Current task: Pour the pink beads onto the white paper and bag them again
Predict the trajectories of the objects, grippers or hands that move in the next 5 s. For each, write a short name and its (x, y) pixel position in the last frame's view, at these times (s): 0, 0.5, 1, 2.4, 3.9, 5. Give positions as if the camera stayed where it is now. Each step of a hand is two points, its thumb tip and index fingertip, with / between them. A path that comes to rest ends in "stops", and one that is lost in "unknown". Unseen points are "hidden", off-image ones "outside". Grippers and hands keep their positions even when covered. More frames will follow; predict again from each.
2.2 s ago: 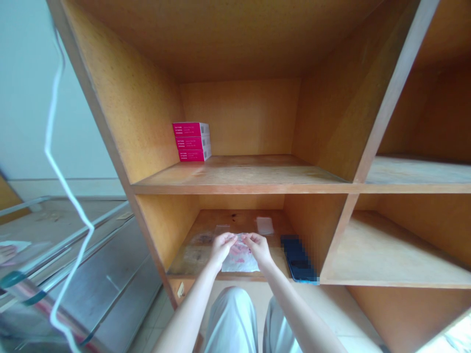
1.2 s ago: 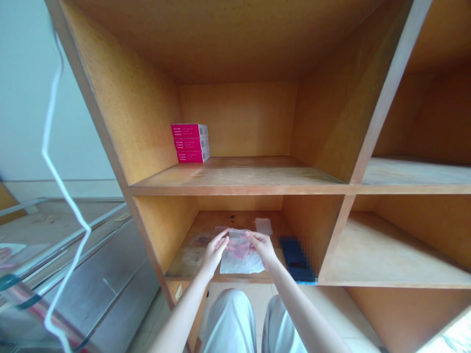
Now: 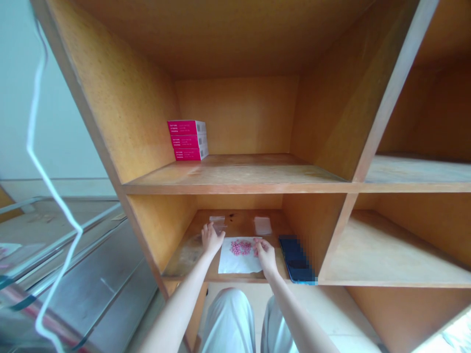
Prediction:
small clear zip bag: (263, 226) (263, 226) (263, 226) (261, 223) (233, 242) (235, 246)
left hand: (221, 232)/(214, 223) (226, 234)/(217, 228) (222, 230)/(217, 225) (219, 248)/(219, 243) (228, 242)/(226, 240) (233, 244)/(235, 249)
right hand: (257, 240)/(254, 243) (255, 242)/(252, 243) (255, 242)/(252, 243) (258, 226)/(257, 220) (243, 247)/(242, 244) (236, 246)/(233, 250)

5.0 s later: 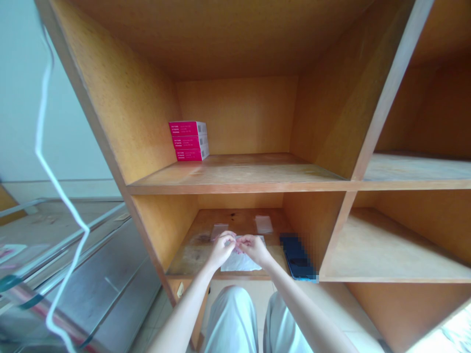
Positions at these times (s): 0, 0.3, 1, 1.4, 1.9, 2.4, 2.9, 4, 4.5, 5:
small clear zip bag: (237, 244) (237, 244) (237, 241) (235, 242) (233, 240) (233, 240) (232, 240) (225, 245) stops
left hand: (234, 242)/(237, 247) (235, 243)/(237, 246) (234, 239)/(234, 244) (233, 238)/(234, 245) (237, 250)/(237, 228) (238, 252)/(239, 234) (235, 248)/(235, 234) (229, 248)/(221, 234) stops
right hand: (238, 245)/(235, 248) (243, 243)/(238, 249) (241, 242)/(240, 242) (241, 241)/(235, 248) (235, 240)/(234, 241) (233, 245)/(233, 238) (241, 237)/(238, 238) (271, 239)/(268, 234) (258, 243)/(250, 245) (248, 235)/(243, 236)

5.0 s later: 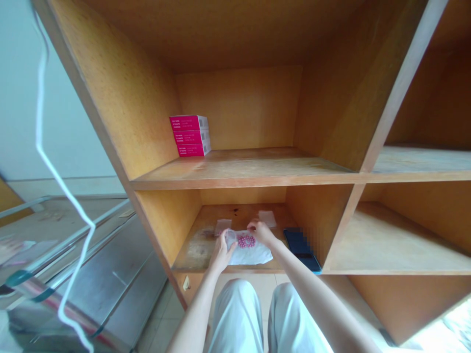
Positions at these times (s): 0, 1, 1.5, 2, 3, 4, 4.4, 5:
right hand: (252, 229)/(247, 231) (233, 233)/(233, 237) (233, 234)/(234, 240) (233, 236)/(234, 242) (235, 235)/(237, 245) (260, 238)/(252, 237) (258, 237)/(252, 237) (256, 230)/(252, 230)

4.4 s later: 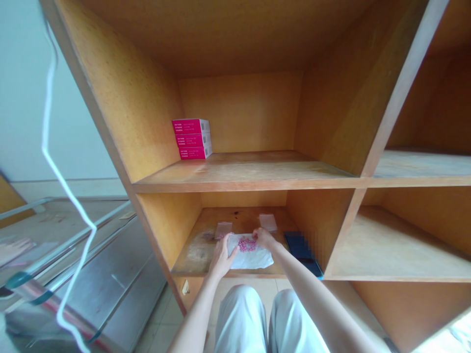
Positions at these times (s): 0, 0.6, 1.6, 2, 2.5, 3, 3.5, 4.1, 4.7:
small clear zip bag: (232, 244) (231, 244) (232, 244) (232, 243) (232, 243) (231, 244) (232, 243) (223, 238) (221, 227)
left hand: (235, 248)/(231, 234) (235, 248)/(231, 234) (235, 249)/(231, 235) (236, 248)/(231, 234) (236, 248)/(231, 234) (236, 248)/(231, 234) (236, 248)/(231, 234) (228, 236)/(224, 228) (216, 219)/(226, 216)
right hand: (258, 241)/(253, 241) (256, 233)/(253, 234) (234, 237)/(235, 244) (250, 231)/(245, 232) (260, 242)/(254, 246) (260, 242)/(254, 243) (261, 239)/(256, 241) (262, 240)/(259, 238) (263, 239)/(259, 237)

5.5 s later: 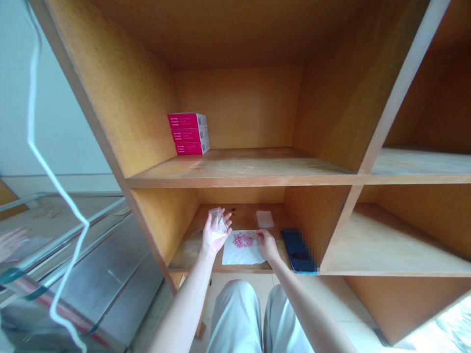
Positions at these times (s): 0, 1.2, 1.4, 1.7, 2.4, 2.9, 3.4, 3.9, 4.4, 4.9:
small clear zip bag: (219, 223) (229, 240) stops
left hand: (213, 214)/(224, 210) (234, 243)/(227, 231) stops
right hand: (260, 236)/(256, 234) (234, 230)/(232, 230) (234, 228)/(234, 235) (247, 232)/(242, 234) (238, 225)/(236, 226) (243, 228)/(238, 229) (246, 232)/(243, 236) (242, 226)/(240, 227) (236, 236)/(235, 239) (244, 235)/(241, 238)

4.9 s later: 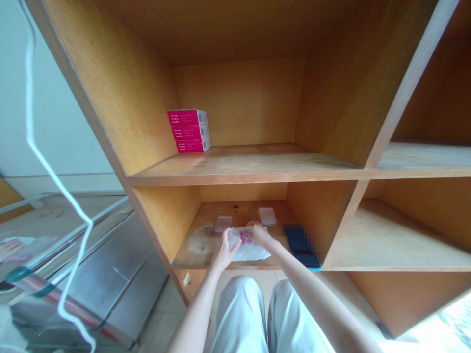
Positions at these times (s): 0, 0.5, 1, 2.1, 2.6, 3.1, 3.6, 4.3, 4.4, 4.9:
small clear zip bag: (233, 238) (233, 238) (233, 239) (233, 238) (232, 238) (232, 233) (237, 235) (241, 238) stops
left hand: (238, 242)/(231, 229) (238, 242)/(231, 229) (238, 242)/(232, 229) (237, 242)/(231, 229) (237, 242)/(230, 229) (237, 238)/(227, 223) (233, 227)/(236, 230) (237, 229)/(238, 232) (238, 229)/(238, 232) (241, 229)/(242, 232)
right hand: (247, 232)/(245, 235) (246, 232)/(243, 235) (238, 227)/(236, 230) (235, 233)/(237, 241) (235, 238)/(238, 244) (242, 234)/(240, 236) (243, 225)/(243, 227) (244, 228)/(246, 234) stops

